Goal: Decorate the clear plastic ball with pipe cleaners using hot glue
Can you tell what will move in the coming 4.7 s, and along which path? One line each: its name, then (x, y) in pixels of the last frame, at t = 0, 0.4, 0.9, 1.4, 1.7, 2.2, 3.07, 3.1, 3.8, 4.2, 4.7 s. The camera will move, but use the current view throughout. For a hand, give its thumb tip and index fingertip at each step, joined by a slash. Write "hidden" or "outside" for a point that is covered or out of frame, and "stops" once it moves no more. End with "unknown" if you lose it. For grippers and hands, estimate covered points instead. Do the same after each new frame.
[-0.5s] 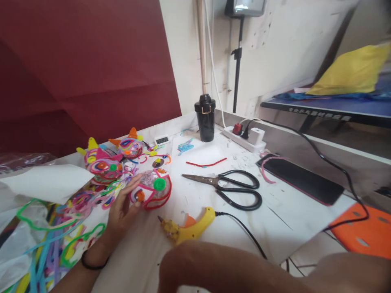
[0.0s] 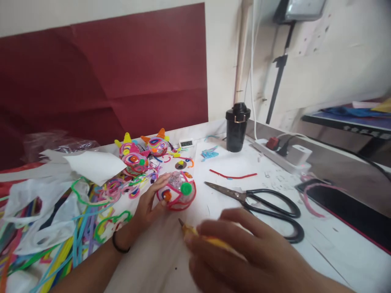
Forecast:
clear plastic ball decorated with pink pipe cleaners: (177, 190) (173, 191) (171, 191) (170, 193) (170, 193) (170, 194) (176, 194) stops
yellow hot glue gun: (208, 241) (208, 241) (208, 241) (208, 241) (208, 241) (208, 241) (206, 252) (206, 252) (208, 242) stops
right hand: (204, 281)/(188, 270) (181, 217)/(180, 212) (180, 217)/(177, 212) (182, 217)/(177, 212) (180, 219)/(176, 212) (180, 220)/(174, 212) (221, 266)/(203, 244) (222, 264)/(203, 242) (210, 187)/(212, 196) (206, 196)/(210, 205) (204, 189)/(213, 204)

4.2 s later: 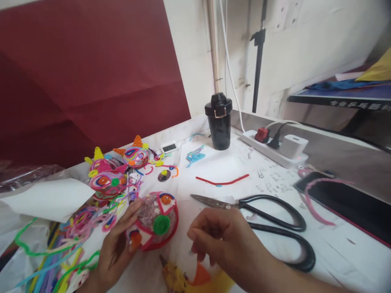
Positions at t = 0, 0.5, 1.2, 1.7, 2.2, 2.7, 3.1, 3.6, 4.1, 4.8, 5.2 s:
clear plastic ball decorated with pink pipe cleaners: (153, 221) (155, 224) (155, 224) (157, 224) (156, 226) (155, 226) (155, 226) (151, 230) (148, 233) (144, 236) (146, 237)
left hand: (136, 237)/(138, 219) (136, 245)/(136, 224) (136, 239)/(137, 220) (139, 240)/(141, 222) (139, 248)/(140, 227) (141, 247)/(140, 228) (140, 245)/(140, 227) (140, 249)/(138, 231) (138, 251)/(139, 232) (139, 252)/(134, 234) (138, 251)/(138, 238)
right hand: (185, 234)/(191, 245) (177, 229)/(197, 240) (189, 219)/(206, 222) (188, 214)/(204, 221) (186, 204)/(188, 210) (184, 209)/(181, 215) (190, 191)/(195, 199) (198, 181)/(203, 189) (195, 191)/(190, 192) (168, 252)/(156, 247) (172, 258)/(159, 253)

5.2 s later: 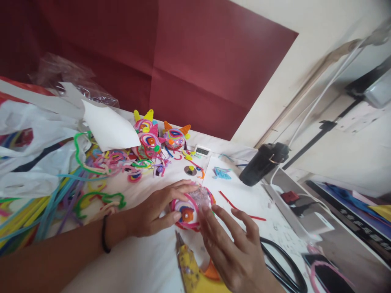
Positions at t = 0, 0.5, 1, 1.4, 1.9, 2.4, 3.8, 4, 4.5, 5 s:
left hand: (179, 213)/(193, 205) (179, 203)/(194, 199) (180, 200)/(196, 197) (180, 217)/(196, 199) (180, 217)/(196, 200) (181, 217)/(196, 201) (182, 217)/(197, 201) (182, 217)/(197, 200) (183, 219)/(198, 201) (179, 212)/(197, 202)
right hand: (213, 238)/(198, 227) (211, 239)/(199, 227) (211, 238)/(198, 226) (211, 235)/(201, 225) (211, 237)/(201, 228) (201, 246)/(188, 231) (191, 224)/(189, 206) stops

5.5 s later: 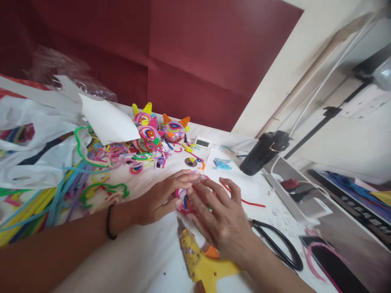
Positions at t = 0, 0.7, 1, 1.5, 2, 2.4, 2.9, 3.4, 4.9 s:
clear plastic ball decorated with pink pipe cleaners: (188, 197) (194, 195) (195, 196) (197, 190) (198, 182) (196, 181) (193, 180) (191, 178) (190, 176)
yellow hot glue gun: (205, 267) (205, 267) (205, 267) (205, 267) (205, 267) (205, 267) (203, 267) (198, 264) (204, 222)
left hand: (180, 201)/(196, 189) (181, 201)/(195, 186) (183, 201)/(196, 185) (188, 197)/(196, 181) (189, 184)/(193, 171) (189, 182)/(192, 170) (188, 178)/(190, 168) (186, 174)/(188, 165) (182, 172)/(185, 164)
right hand: (191, 209)/(188, 194) (202, 212)/(204, 182) (203, 211)/(203, 187) (204, 196)/(199, 187) (203, 182)/(199, 172) (228, 266)/(218, 236) (234, 279)/(210, 252) (210, 284)/(198, 244) (216, 243)/(202, 206)

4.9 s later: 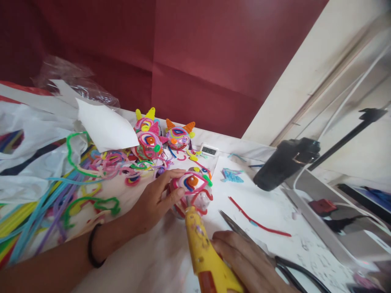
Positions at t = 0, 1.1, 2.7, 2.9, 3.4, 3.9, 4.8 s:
right hand: outside/(206, 241) outside/(206, 240) outside/(208, 249) outside/(207, 249) unknown

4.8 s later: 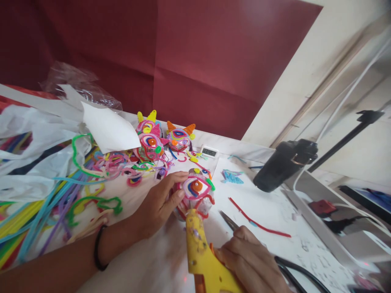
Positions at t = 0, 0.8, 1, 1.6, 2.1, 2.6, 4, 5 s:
yellow hot glue gun: (206, 265) (209, 275) (207, 283) (191, 290) stops
left hand: (184, 189)/(190, 181) (183, 189)/(189, 181) (183, 189)/(190, 181) (183, 191)/(189, 180) (183, 191)/(191, 180) (183, 192)/(190, 181) (185, 197)/(192, 184) (184, 199)/(194, 182)
right hand: (216, 285)/(212, 254) (216, 275)/(220, 262) (222, 276)/(217, 272) (203, 272)/(199, 249) (207, 225)/(192, 200) (207, 225)/(191, 201) (207, 222)/(197, 208) (206, 224)/(194, 215)

